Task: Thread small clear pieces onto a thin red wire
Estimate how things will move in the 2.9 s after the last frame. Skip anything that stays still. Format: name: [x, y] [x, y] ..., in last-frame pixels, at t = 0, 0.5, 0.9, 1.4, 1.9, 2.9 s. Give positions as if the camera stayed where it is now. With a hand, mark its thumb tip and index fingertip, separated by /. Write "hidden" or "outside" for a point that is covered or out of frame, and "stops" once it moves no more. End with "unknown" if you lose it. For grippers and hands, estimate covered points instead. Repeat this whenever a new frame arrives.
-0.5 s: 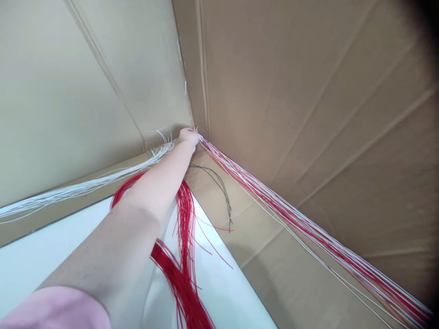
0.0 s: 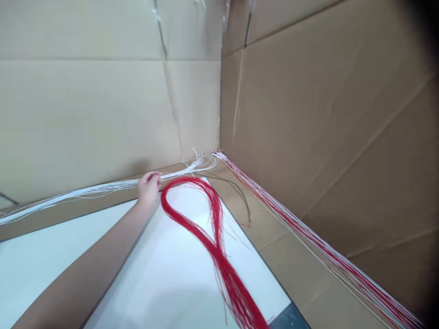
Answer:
left hand: [159, 171]/[161, 171] [106, 216]/[109, 216] [108, 202]/[109, 198] [118, 198]/[117, 195] [119, 201]/[117, 200] unknown

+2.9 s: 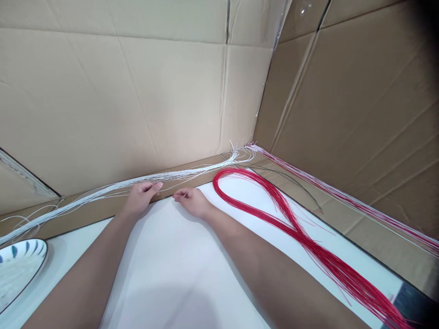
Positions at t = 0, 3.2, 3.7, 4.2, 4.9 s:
thin red wire: hidden hidden [257, 177] [220, 138] [197, 237]
thin white wire: hidden hidden hidden [125, 191] [104, 203]

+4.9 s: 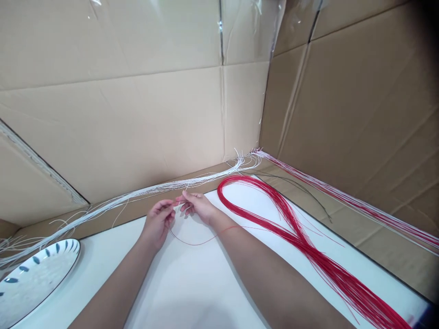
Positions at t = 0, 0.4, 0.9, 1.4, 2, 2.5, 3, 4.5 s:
thin red wire: [202, 243] [204, 253] [203, 274] [204, 310] outside outside outside outside
thin white wire: [123, 210] [186, 222] [182, 203] [184, 213] [183, 198] [182, 207] [183, 204] [179, 212]
left hand: [171, 201]/[172, 203] [180, 235]/[191, 219] [182, 209]/[181, 210] [189, 222]/[185, 224] [182, 208]/[182, 213] [184, 209]/[184, 215] [182, 207]/[183, 212] [181, 207]/[183, 212]
right hand: [181, 190]/[176, 200] [192, 185]/[190, 190] [177, 201]/[179, 202] [184, 193]/[186, 194] [175, 204]/[175, 204] [176, 202]/[178, 201] [183, 196]/[190, 188] [179, 203]/[184, 200]

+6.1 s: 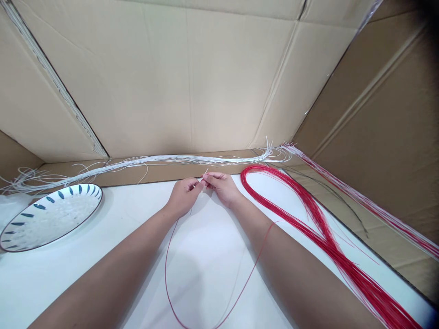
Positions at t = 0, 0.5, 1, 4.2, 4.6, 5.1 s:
thin red wire: [180, 322] [178, 321] outside hidden hidden [169, 323]
thin white wire: [201, 181] [201, 181] [201, 187] hidden hidden [165, 247]
left hand: [205, 182]/[200, 191] [205, 182]/[198, 191] [204, 178]/[202, 178] unknown

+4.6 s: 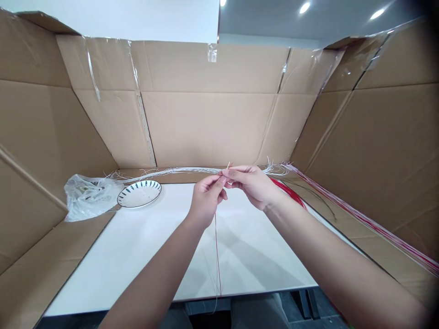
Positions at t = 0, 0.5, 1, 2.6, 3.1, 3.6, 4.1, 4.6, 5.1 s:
thin red wire: [217, 251] [209, 239] [205, 233] hidden hidden [201, 247] [204, 253] [203, 259] [200, 257]
thin white wire: [216, 256] [206, 206] [202, 187] hidden hidden [198, 248] [200, 253] [199, 259] [197, 257]
small clear pieces: hidden hidden hidden [143, 184] [152, 181] [174, 190] [196, 199] [198, 198] [203, 200]
right hand: [220, 173]/[222, 180] [173, 185]/[170, 182] [136, 206]/[131, 210] [139, 183]/[139, 185] [145, 173]/[148, 180] [155, 206]/[170, 207] [196, 199]/[200, 204] [198, 199]/[197, 199] [212, 177]/[209, 184]

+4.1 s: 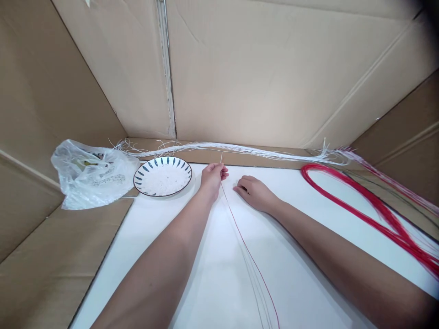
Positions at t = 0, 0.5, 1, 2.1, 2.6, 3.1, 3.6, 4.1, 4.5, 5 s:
thin red wire: [252, 260] [255, 272] [253, 270] [236, 245] [237, 245] [242, 249] [241, 248] [244, 250] stops
thin white wire: [247, 260] [250, 271] [247, 269] [238, 245] [239, 246] [243, 249] stops
small clear pieces: [236, 187] [239, 187] [248, 190] stops
left hand: [223, 160]/[224, 162] [223, 160]/[225, 164] [224, 160]/[225, 165] [228, 168]/[230, 173] [230, 170]/[231, 174] [233, 171]/[233, 175] [233, 171]/[233, 176] stops
right hand: [235, 188]/[241, 194] [238, 187]/[237, 187] [264, 159]/[256, 169] [266, 197]/[260, 193] [265, 197]/[259, 194] [259, 198]/[257, 201] [262, 193]/[259, 190] [257, 190]/[250, 179] [256, 189]/[251, 181] [250, 188]/[244, 176]

